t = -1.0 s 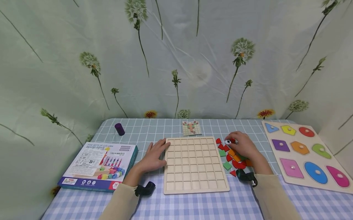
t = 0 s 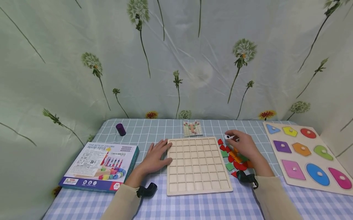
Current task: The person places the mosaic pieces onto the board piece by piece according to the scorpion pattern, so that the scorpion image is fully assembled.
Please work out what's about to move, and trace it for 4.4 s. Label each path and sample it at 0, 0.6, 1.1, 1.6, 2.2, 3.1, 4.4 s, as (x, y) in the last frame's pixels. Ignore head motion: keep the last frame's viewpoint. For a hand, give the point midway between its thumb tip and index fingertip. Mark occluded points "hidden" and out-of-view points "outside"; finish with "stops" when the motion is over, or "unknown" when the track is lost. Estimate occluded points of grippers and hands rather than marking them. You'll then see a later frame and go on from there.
white eye tile: (227, 137) (213, 139) (200, 139) (190, 142) (188, 142) stops
right hand: (225, 138) (211, 140) (197, 141) (187, 143) (186, 143) (187, 142) (227, 137)

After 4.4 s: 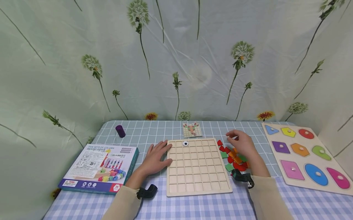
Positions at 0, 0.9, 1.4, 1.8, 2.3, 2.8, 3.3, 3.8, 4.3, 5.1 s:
white eye tile: hidden (240, 144) (240, 144) (239, 143) (237, 138) (225, 137) (207, 140) (202, 142) (198, 141) (198, 142)
right hand: (227, 138) (238, 145) (239, 146) (238, 145) (235, 139) (225, 137) (207, 140) (201, 142) (198, 141) (196, 142)

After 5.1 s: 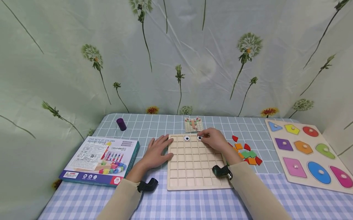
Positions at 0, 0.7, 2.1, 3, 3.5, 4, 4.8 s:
right hand: (198, 138) (199, 139) (219, 132) (231, 138) (233, 139) (234, 139) (230, 134)

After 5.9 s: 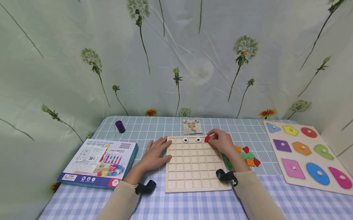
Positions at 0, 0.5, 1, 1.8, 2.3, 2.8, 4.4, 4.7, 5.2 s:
right hand: (208, 138) (207, 139) (206, 140) (207, 139) (209, 138) (220, 139) (218, 136) stops

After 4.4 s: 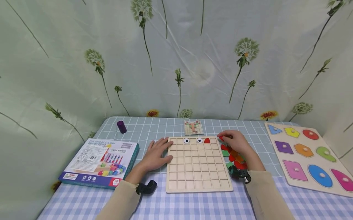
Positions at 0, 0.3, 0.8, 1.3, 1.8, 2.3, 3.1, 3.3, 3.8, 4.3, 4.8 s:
red quarter-circle tile: (221, 139) (221, 138) (219, 140) (215, 143) (214, 144) stops
right hand: (219, 137) (219, 137) (218, 137) (215, 142) (214, 145) (213, 145) (214, 143) (218, 141) (228, 143) (235, 147) (238, 151)

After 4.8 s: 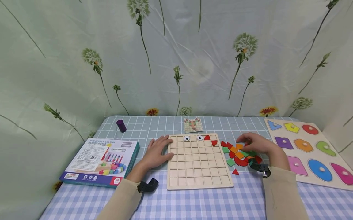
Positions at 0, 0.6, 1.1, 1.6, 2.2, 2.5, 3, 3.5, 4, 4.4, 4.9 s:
orange square tile: (239, 146) (237, 143) (235, 141) (228, 135) (214, 132) (206, 135) (198, 139) (195, 143) stops
right hand: (238, 148) (236, 146) (234, 142) (228, 135) (213, 134) (205, 136) (197, 140) (195, 143) (194, 144) (194, 143) (199, 139)

